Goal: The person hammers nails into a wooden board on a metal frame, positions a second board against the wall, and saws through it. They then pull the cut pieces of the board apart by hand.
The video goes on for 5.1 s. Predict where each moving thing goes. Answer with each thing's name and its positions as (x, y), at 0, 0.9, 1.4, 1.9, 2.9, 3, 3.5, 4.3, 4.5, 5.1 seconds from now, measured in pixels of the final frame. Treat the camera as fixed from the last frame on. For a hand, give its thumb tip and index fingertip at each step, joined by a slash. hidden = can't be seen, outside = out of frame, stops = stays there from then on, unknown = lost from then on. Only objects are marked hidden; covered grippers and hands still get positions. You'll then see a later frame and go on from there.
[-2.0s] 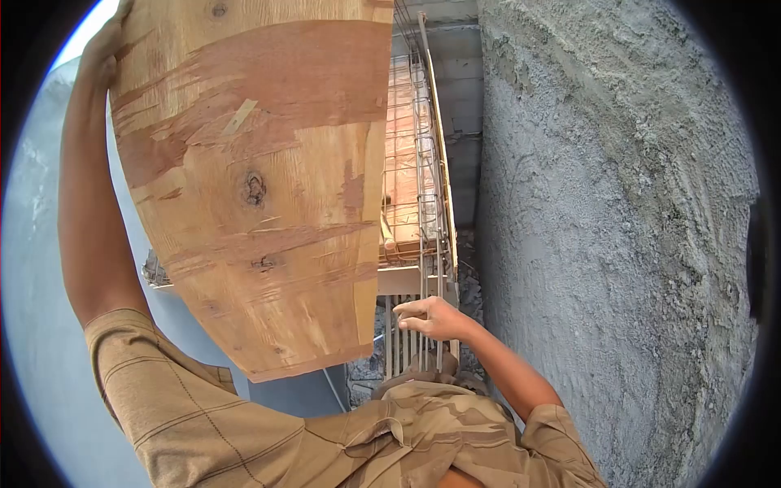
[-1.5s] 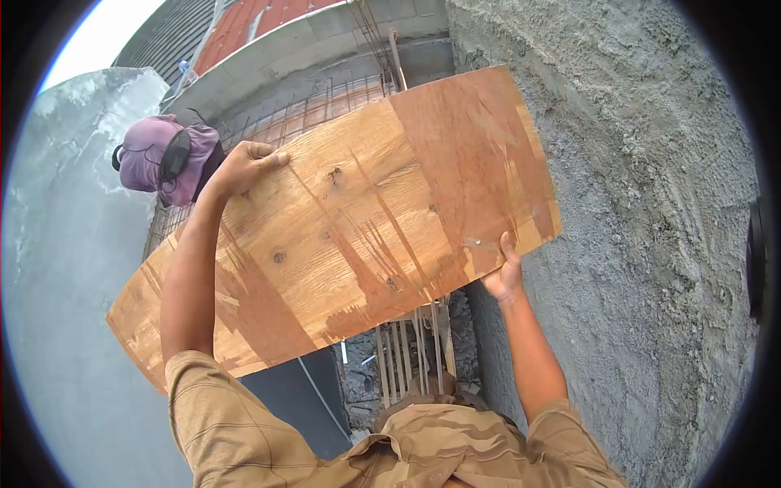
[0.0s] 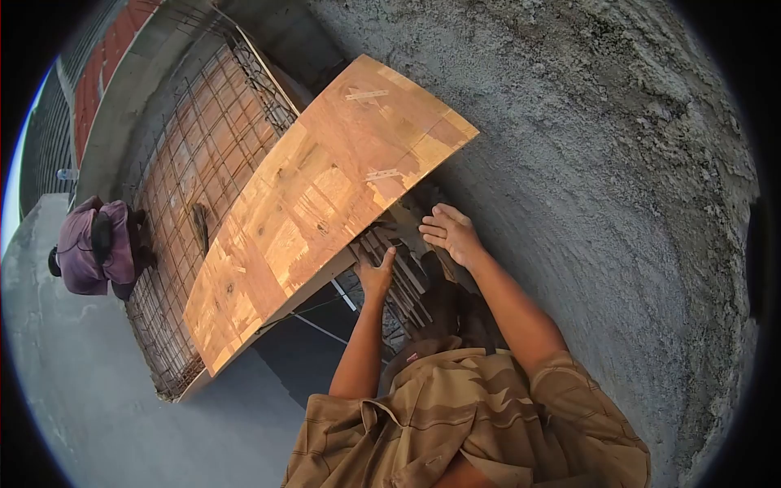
plywood board: (311, 207) (311, 207) (311, 207) (311, 207) (311, 207) (311, 207) (311, 207) (293, 210) (305, 207) (320, 207)
orange-handled curved hand saw: hidden (534, 418) (534, 418) (534, 418) (550, 408) (562, 371) (551, 305) (369, 154) (338, 147) (348, 152)
left hand: (390, 246)/(357, 246) (357, 244)/(349, 250) (355, 244)/(349, 246) (395, 269)/(388, 261) (394, 282)/(383, 276) (397, 284)/(384, 278) (403, 288)/(389, 280) (350, 211)/(346, 208) (301, 148)/(290, 143) (310, 131)/(294, 129)
right hand: (437, 209)/(434, 210) (530, 413)/(528, 412) (534, 412)/(533, 410) (525, 402)/(524, 410) (543, 406)/(553, 405) (552, 393)/(562, 388) (553, 363)/(560, 340) (406, 201)/(407, 167) (375, 181)/(368, 150) (377, 188)/(370, 159)

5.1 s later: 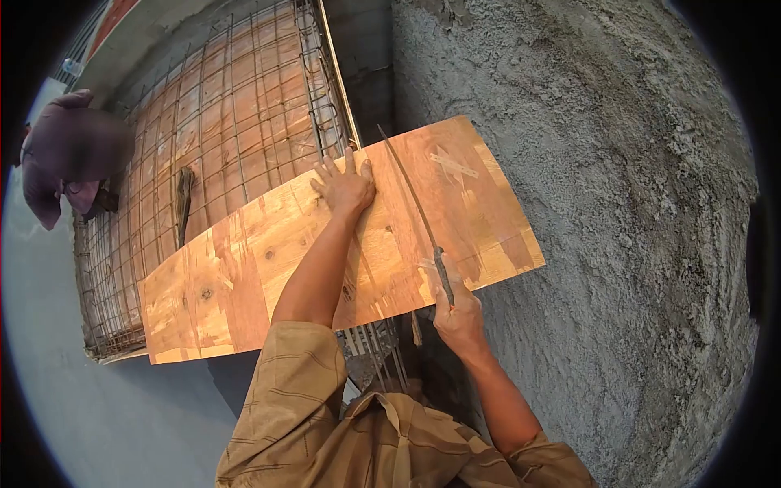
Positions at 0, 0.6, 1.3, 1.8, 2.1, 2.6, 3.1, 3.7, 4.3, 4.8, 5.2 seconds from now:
orange-handled curved hand saw: (431, 238) (441, 235) (427, 197) (390, 154) (412, 198) (397, 165) (415, 210) (400, 178) (403, 182) (434, 232) (421, 213)
right hand: (442, 288)/(447, 254) (448, 275)/(453, 237) (431, 233)/(434, 195) (401, 194)/(404, 163) (421, 239)/(425, 200) (411, 211)/(412, 178) (426, 245)/(428, 204) (414, 217)/(416, 183) (418, 231)/(423, 196) (441, 263)/(443, 219) (429, 249)/(434, 209)

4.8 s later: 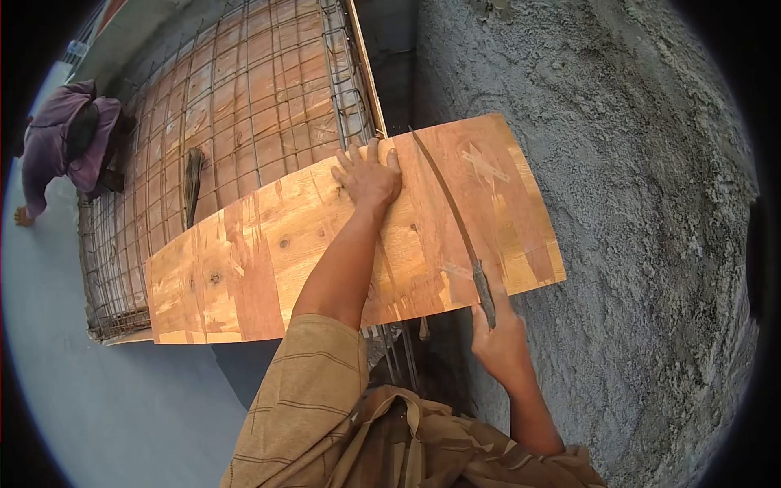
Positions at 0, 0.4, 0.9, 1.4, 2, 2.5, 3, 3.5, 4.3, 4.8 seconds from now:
plywood board: (349, 237) (351, 234) (344, 235) (325, 241) (322, 242) (319, 243) (344, 235) (319, 242) (345, 235) (352, 235)
orange-handled curved hand saw: (470, 248) (458, 226) (471, 249) (426, 158) (458, 228) (471, 249) (456, 218) (427, 164) (451, 211) (441, 181)
right hand: (474, 280)/(480, 235) (462, 264)/(471, 222) (475, 293)/(482, 246) (439, 209)/(443, 177) (472, 280)/(477, 237) (486, 315)/(494, 273) (465, 271)/(471, 232) (447, 208)/(450, 178) (456, 255)/(468, 216) (451, 228)/(462, 193)

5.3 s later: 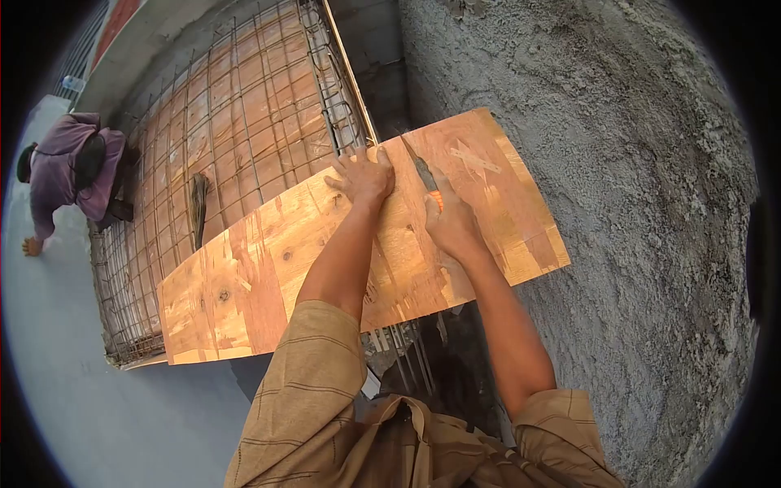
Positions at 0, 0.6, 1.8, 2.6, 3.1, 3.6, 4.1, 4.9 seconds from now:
plywood board: (354, 242) (357, 240) (359, 244) (363, 244) (365, 242) (364, 240) (363, 239) (324, 238)
orange-handled curved hand saw: (422, 171) (476, 272) (460, 238) (450, 217) (468, 256) (485, 289) (477, 269) (426, 191)
left hand: (382, 156)/(362, 153) (379, 152)/(358, 149) (381, 151)/(360, 147) (382, 151)/(360, 147) (382, 150)/(361, 146) (380, 154)/(360, 151) (377, 149)/(358, 149) (423, 307)/(401, 246)
right hand: (437, 215)/(445, 179) (480, 318)/(494, 272) (470, 294)/(482, 250) (458, 269)/(472, 234) (474, 308)/(489, 263) (491, 335)/(502, 297) (482, 326)/(497, 287) (434, 226)/(442, 206)

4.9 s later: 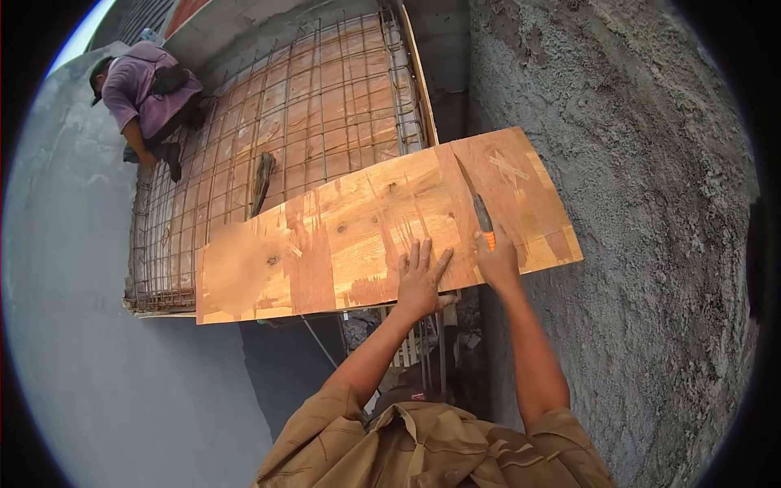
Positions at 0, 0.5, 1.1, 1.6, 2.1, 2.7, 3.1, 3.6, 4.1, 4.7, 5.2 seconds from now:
plywood board: (384, 229) (360, 238) (393, 219) (391, 228) (353, 241) (367, 256) (391, 253) (399, 250) (389, 247) (361, 259) (366, 226)
orange-handled curved hand saw: (478, 205) (478, 199) (495, 213) (479, 202) (477, 204) (479, 235) (483, 228) (483, 227) (494, 271) (484, 254) (481, 230)
left hand: (456, 306)/(448, 250) (469, 241)/(443, 213) (463, 214)/(442, 192) (459, 213)/(434, 193) (329, 290)/(335, 291) (358, 322)/(356, 327) (454, 306)/(454, 253) (447, 302)/(452, 251) (449, 304)/(452, 252) (387, 311)/(360, 302) (339, 275)/(338, 264)
right hand: (480, 235)/(489, 220) (491, 230)/(493, 211) (500, 237)/(504, 217) (483, 231)/(487, 205) (484, 227)/(489, 207) (483, 263)/(493, 241) (489, 257)/(497, 232) (491, 260)/(500, 233) (498, 317)/(512, 288) (487, 291)/(498, 270) (481, 270)/(492, 251)

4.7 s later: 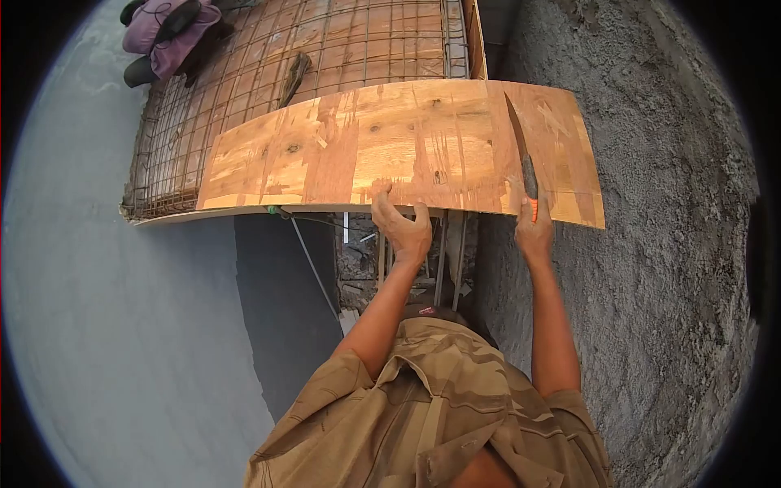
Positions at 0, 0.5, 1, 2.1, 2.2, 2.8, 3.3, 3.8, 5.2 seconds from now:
plywood board: (403, 146) (410, 120) (424, 115) (441, 120) (439, 122) (445, 116) (447, 108) hidden (445, 113)
orange-handled curved hand saw: (527, 165) (528, 140) (528, 120) (535, 143) (545, 146) (518, 100) (523, 106) (530, 133) (525, 116)
left hand: (421, 204)/(392, 192) (374, 163)/(372, 155) (479, 138)/(469, 120) (491, 117)/(474, 100) (499, 121)/(479, 100) (489, 180)/(494, 138) (489, 171)/(492, 127) unknown
right hand: (526, 199)/(536, 184) (525, 176)/(535, 164) (529, 149)/(539, 134) (535, 163)/(545, 142) (546, 182)/(558, 156) (521, 120)/(527, 108) (523, 128)/(534, 112) (528, 155)/(540, 134) (522, 139)/(534, 120)

